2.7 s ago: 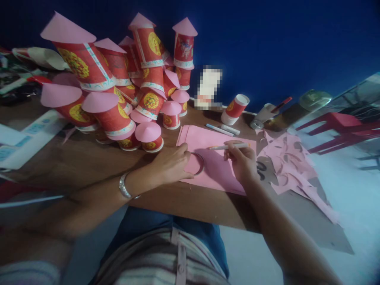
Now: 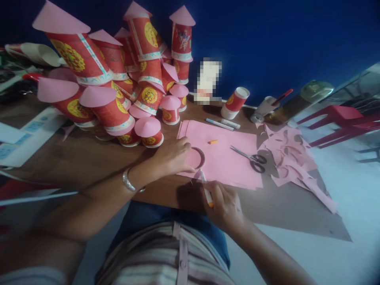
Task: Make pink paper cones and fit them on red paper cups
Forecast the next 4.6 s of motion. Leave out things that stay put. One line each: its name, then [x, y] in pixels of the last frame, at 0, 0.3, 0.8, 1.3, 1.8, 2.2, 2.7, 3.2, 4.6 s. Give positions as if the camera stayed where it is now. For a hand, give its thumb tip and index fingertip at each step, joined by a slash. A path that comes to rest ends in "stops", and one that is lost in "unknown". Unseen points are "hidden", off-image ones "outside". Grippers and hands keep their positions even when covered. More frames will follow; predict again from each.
white marker with orange end: [206, 189] [200, 193] [202, 194] [207, 141] [200, 140] [200, 143] [192, 143] [176, 137] [176, 143]
left hand: [194, 169]/[186, 152] [193, 170]/[187, 153] [192, 170]/[186, 152] [191, 167]/[190, 149] [192, 169]/[190, 150] [195, 140]/[203, 140] [184, 141]/[185, 143] [185, 139]/[184, 139] [183, 146]/[183, 145]
right hand: [206, 189]/[203, 191] [200, 192]/[197, 193] [203, 197]/[196, 194] [199, 169]/[195, 144] [197, 167]/[191, 148] [199, 166]/[191, 149] [197, 166]/[191, 138] [198, 167]/[192, 137] [197, 165]/[191, 146]

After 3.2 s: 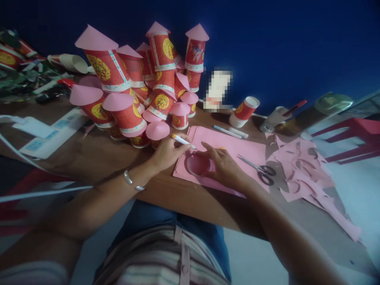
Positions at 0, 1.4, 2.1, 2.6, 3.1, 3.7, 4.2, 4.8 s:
white marker with orange end: [183, 142] [183, 147] [178, 179] [185, 192] [190, 198] [173, 174] [181, 159] [230, 134]
left hand: [192, 145]/[191, 145] [190, 150]/[190, 150] [181, 176]/[184, 174] [188, 186]/[189, 184] [194, 194]/[196, 189] [179, 171]/[183, 168] [190, 156]/[192, 154] [234, 124]/[238, 121]
right hand: [203, 173]/[200, 142] [203, 171]/[198, 152] [203, 173]/[198, 151] [202, 172]/[198, 152] [202, 174]/[199, 151] [200, 173]/[198, 152] [206, 174]/[195, 153] [231, 148]/[223, 147]

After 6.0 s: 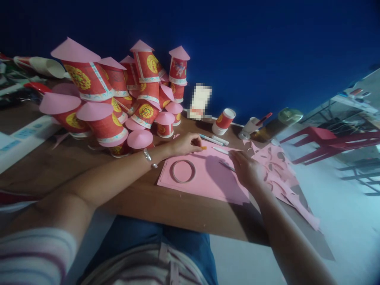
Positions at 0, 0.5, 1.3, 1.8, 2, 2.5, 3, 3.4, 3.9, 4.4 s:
white marker with orange end: [226, 152] [216, 156] [211, 140] [213, 143] stops
orange marker cap: [203, 148] [200, 152] [201, 136] [203, 140] stops
thin tape roll ring: [182, 171] [182, 171] [182, 171] [183, 172] [190, 152] [189, 151] [193, 161] [197, 162] [242, 141] [237, 146]
left hand: [206, 149]/[201, 148] [202, 153]/[197, 151] [193, 153]/[194, 145] [180, 184]/[192, 164] [192, 165]/[192, 144] [193, 163]/[191, 140] [192, 174]/[196, 151] [196, 175]/[202, 150] [177, 154]/[185, 148] [171, 153]/[180, 151]
right hand: [232, 156]/[228, 153] [226, 158]/[221, 155] [222, 144]/[219, 147] [212, 157]/[210, 151] [215, 159]/[212, 153] [207, 169]/[204, 166] [198, 167]/[198, 151] [197, 173]/[197, 150] [236, 145]/[244, 140] [234, 147]/[241, 140]

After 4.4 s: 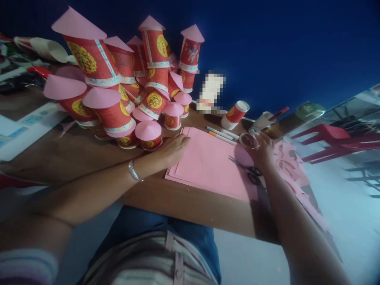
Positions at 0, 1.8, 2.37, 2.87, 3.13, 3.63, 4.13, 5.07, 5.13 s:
pink paper sheet: [216, 163] [213, 162] [213, 163] [213, 162] [213, 162] [213, 147] [209, 165] [200, 139] [202, 136]
left hand: [179, 146]/[188, 144] [182, 145]/[188, 139] [181, 146]/[188, 138] [180, 146]/[188, 139] [180, 146]/[188, 139] [195, 135]/[186, 149] [198, 166]/[200, 163] [174, 139]/[175, 134] [179, 137]/[182, 135]
right hand: [244, 142]/[252, 136] [193, 192]/[197, 181] [191, 185]/[195, 179] [191, 179]/[191, 174] [195, 177]/[191, 172] [231, 162]/[226, 161] [233, 177]/[229, 169] [258, 183]/[252, 173] [258, 183]/[254, 173]

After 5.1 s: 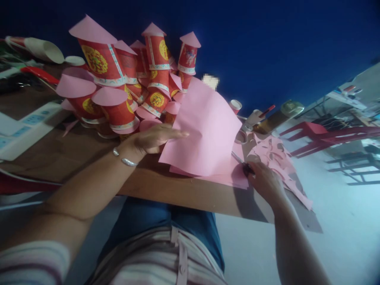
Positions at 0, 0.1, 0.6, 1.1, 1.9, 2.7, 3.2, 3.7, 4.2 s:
black-handled scissors: [244, 165] [245, 166] [216, 199] [199, 176] [203, 172] stops
left hand: [179, 132]/[180, 128] [184, 130]/[185, 129] [194, 125]/[200, 128] unknown
right hand: [252, 172]/[247, 164] [252, 172]/[248, 164] [213, 221]/[210, 193] [193, 189]/[192, 174] [196, 182]/[192, 176] [198, 181]/[190, 182] [197, 182]/[191, 181] [196, 182]/[192, 178] [197, 181]/[192, 178]

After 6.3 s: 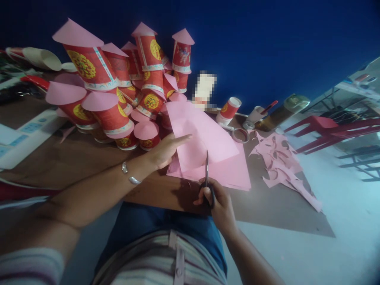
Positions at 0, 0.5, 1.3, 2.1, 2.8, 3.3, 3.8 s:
pink paper sheet: [202, 137] [205, 142] [206, 144] [208, 147] [210, 150] [210, 153] [211, 154]
black-handled scissors: [207, 179] [208, 177] [208, 178] [209, 179] [209, 179] [209, 181] [211, 187]
left hand: [196, 138]/[196, 136] [198, 148]/[199, 138] [199, 150]/[200, 141] [197, 150]/[200, 141] [199, 153]/[199, 145] [198, 156]/[199, 149] [197, 158]/[199, 150]
right hand: [203, 186]/[199, 183] [204, 183]/[201, 181] [205, 184]/[201, 182] [206, 187]/[201, 185] [206, 188]/[202, 186] [206, 190]/[201, 186] [210, 196]/[206, 199]

